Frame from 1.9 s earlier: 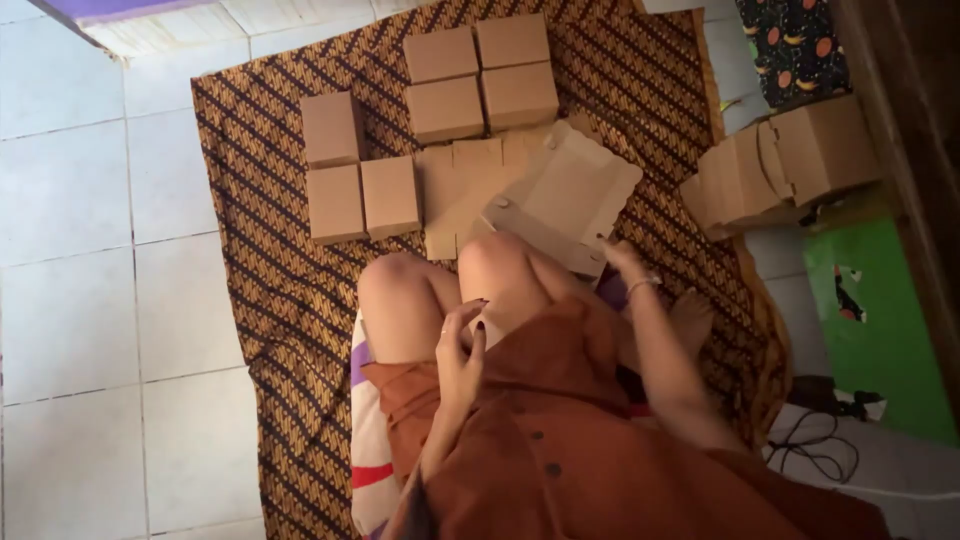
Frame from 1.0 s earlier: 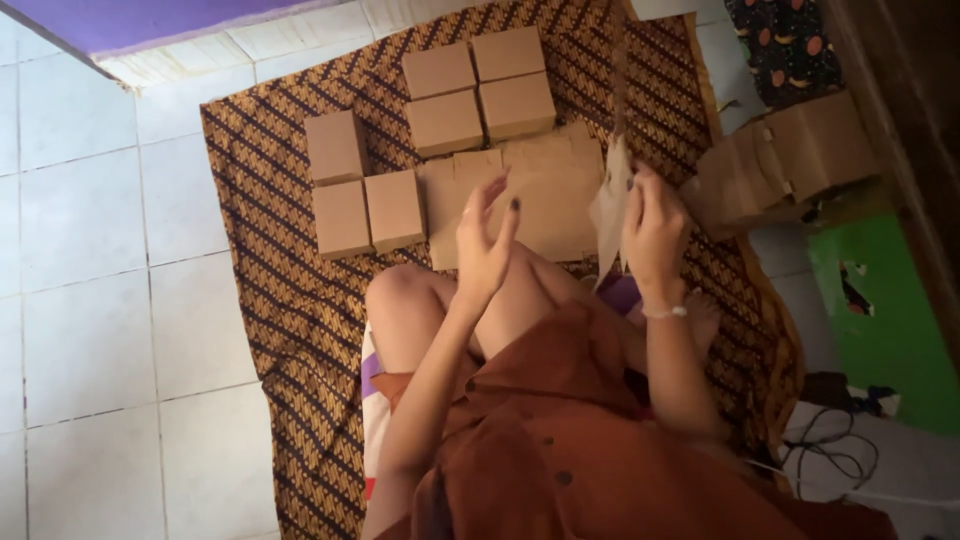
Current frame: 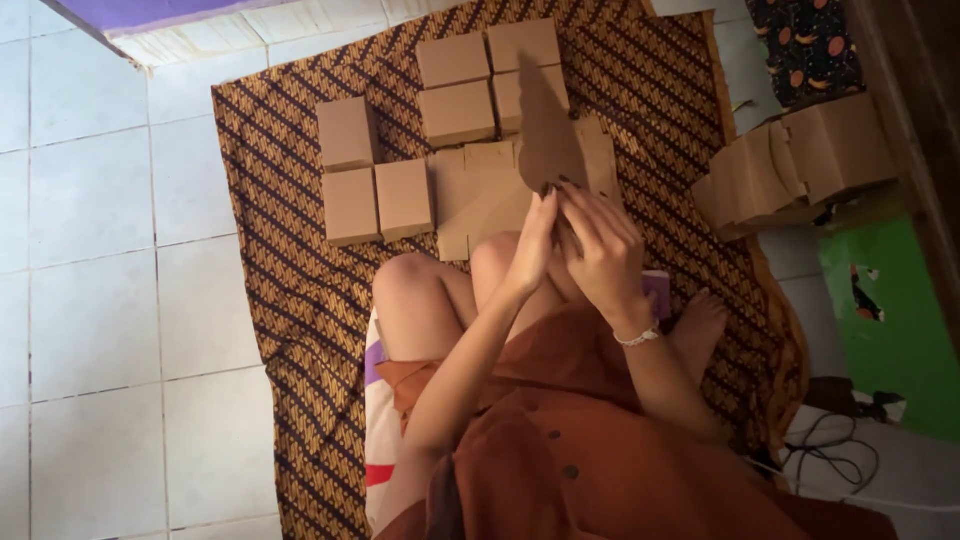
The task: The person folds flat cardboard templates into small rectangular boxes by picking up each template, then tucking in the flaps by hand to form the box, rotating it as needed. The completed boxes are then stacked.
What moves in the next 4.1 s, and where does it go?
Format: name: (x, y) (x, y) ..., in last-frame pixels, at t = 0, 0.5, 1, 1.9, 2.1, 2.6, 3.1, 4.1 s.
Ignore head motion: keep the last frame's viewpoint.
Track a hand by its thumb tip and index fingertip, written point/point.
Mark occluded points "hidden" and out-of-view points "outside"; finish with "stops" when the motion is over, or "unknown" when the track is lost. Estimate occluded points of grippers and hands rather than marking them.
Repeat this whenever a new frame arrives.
brown cardboard box template: (550, 158) (557, 177) (563, 184) (550, 161) (543, 185) (537, 219) (538, 202) (525, 214)
left hand: (553, 197)/(548, 169) (565, 212)/(552, 153) (483, 164)/(426, 132) (522, 178)/(534, 165) (530, 176)/(534, 168) (564, 191)/(560, 181) (567, 224)/(536, 218) (568, 218)/(581, 221)
right hand: (554, 212)/(555, 191) (599, 195)/(589, 197) (663, 163)/(661, 169) (609, 167)/(590, 171) (617, 173)/(590, 188) (588, 185)/(584, 181) (593, 194)/(600, 203) (588, 206)/(596, 206)

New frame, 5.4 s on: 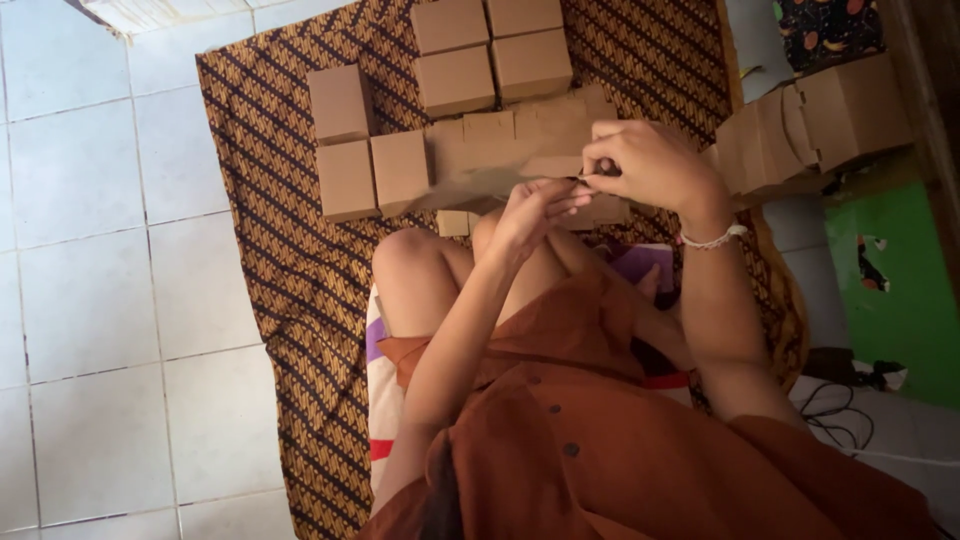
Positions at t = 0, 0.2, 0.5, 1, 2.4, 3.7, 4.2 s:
brown cardboard box template: (525, 180) (528, 180) (523, 180) (524, 164) (542, 158) (541, 178) (545, 176)
left hand: (570, 183)/(578, 186) (571, 183)/(580, 187) (572, 183)/(578, 186) (557, 171)/(558, 185) (407, 143)/(447, 125) (565, 197)/(554, 188) (563, 181)/(554, 181)
right hand: (594, 178)/(606, 181) (598, 168)/(606, 167) (592, 172)/(605, 167) (571, 200)/(586, 187) (612, 132)/(620, 137) (608, 150)/(598, 150) (609, 151)/(605, 150)

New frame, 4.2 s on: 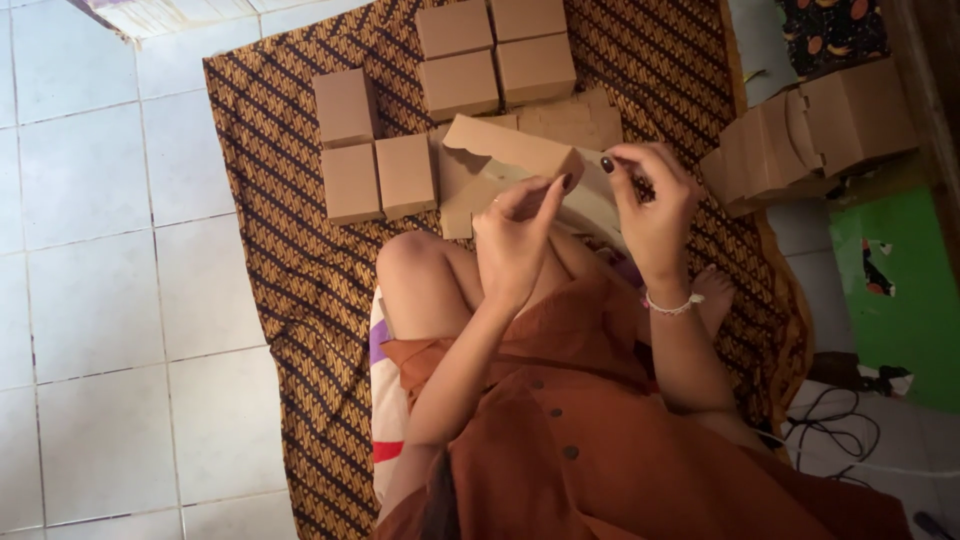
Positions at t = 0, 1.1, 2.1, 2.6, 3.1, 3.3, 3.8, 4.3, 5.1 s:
brown cardboard box template: (547, 177) (542, 175) (539, 169) (542, 169) (529, 150) (521, 158) (511, 156) (506, 158) (500, 174)
left hand: (566, 182)/(557, 182) (563, 190)/(559, 170) (557, 195)/(554, 169) (562, 195)/(557, 166) (511, 170)/(499, 151) (468, 157)/(455, 141) (440, 151)/(426, 148) (420, 159)/(406, 160) (519, 176)/(491, 176)
right hand: (611, 152)/(607, 151) (592, 162)/(591, 164) (582, 174)/(584, 178) (570, 177)/(572, 181) (549, 208)/(524, 192) (590, 193)/(572, 163) (549, 223)/(561, 158) (588, 193)/(594, 191) (589, 169)/(607, 178)

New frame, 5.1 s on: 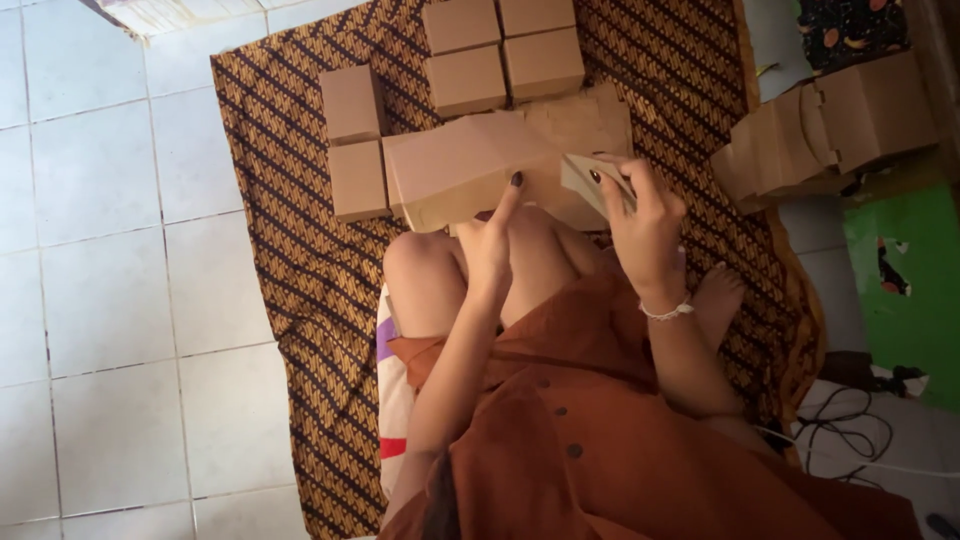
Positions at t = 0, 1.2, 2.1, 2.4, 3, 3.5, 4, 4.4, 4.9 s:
brown cardboard box template: (502, 172) (506, 195) (508, 197) (508, 191) (513, 196) (502, 197) (514, 180) (553, 196) (573, 181)
left hand: (522, 175)/(494, 174) (569, 211)/(547, 187) (570, 212)/(569, 194) (574, 204)/(564, 196) (567, 179)/(545, 185) (538, 166)/(514, 193) (508, 227)/(532, 205) (507, 220)/(516, 207) (519, 216)/(537, 218)
right hand: (593, 168)/(611, 177) (591, 175)/(599, 182) (585, 181)/(592, 184) (583, 185)/(589, 184) (562, 200)/(549, 184) (540, 265)/(530, 201) (617, 184)/(636, 113) (583, 179)/(625, 101) (609, 166)/(651, 104)

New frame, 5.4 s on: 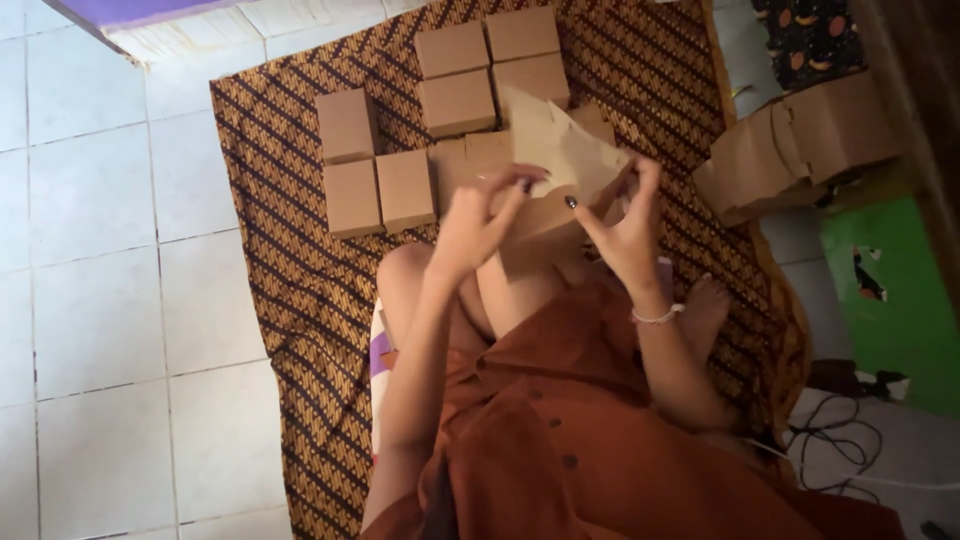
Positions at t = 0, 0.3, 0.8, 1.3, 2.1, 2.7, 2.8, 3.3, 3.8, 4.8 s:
left hand: (526, 189)/(542, 176) (585, 222)/(576, 201) (591, 225)/(584, 213) (583, 217)/(576, 214) (583, 192)/(584, 191) (578, 186)/(581, 181) (577, 186)/(580, 181) (579, 183)/(584, 180) (580, 185)/(583, 178) (576, 184)/(570, 187)
right hand: (564, 202)/(621, 155) (550, 215)/(596, 177) (596, 185)/(603, 172) (621, 169)/(627, 168) (611, 179)/(615, 182) (607, 182)/(612, 185) (606, 182)/(612, 185) (605, 182)/(609, 186) (603, 186)/(606, 183) (622, 205)/(596, 197)

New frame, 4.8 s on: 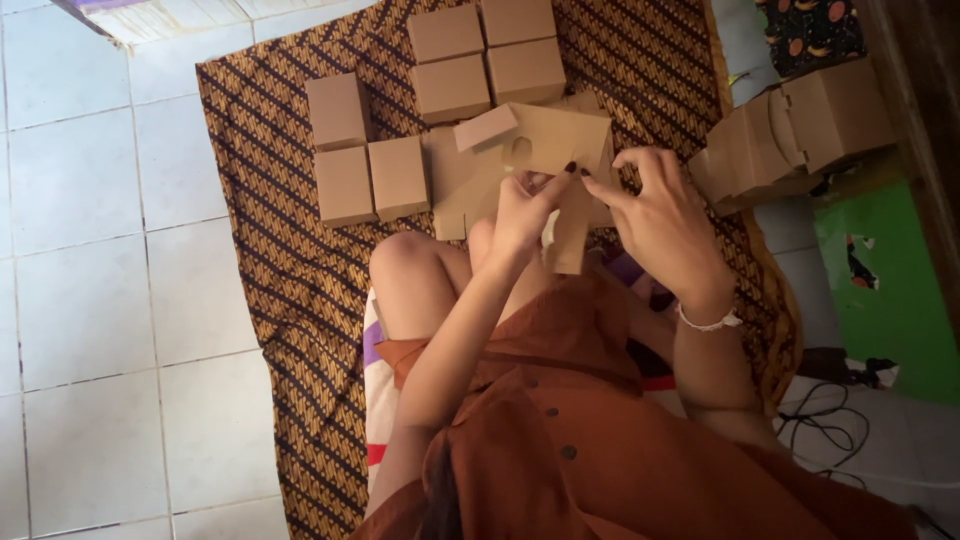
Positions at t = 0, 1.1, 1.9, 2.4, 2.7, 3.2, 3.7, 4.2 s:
brown cardboard box template: (547, 168) (568, 205) (566, 209) (565, 209) (557, 200) (552, 191) stops
left hand: (573, 173)/(566, 177) (604, 244)/(590, 196) (521, 147)/(518, 165) (514, 154)/(515, 156) (558, 175)/(559, 164) (575, 186)/(569, 172) stops
right hand: (619, 195)/(593, 187) (581, 187)/(582, 166) (599, 173)/(593, 171) (604, 172)/(596, 161) (611, 159)/(604, 148) (603, 161)/(599, 163) stops

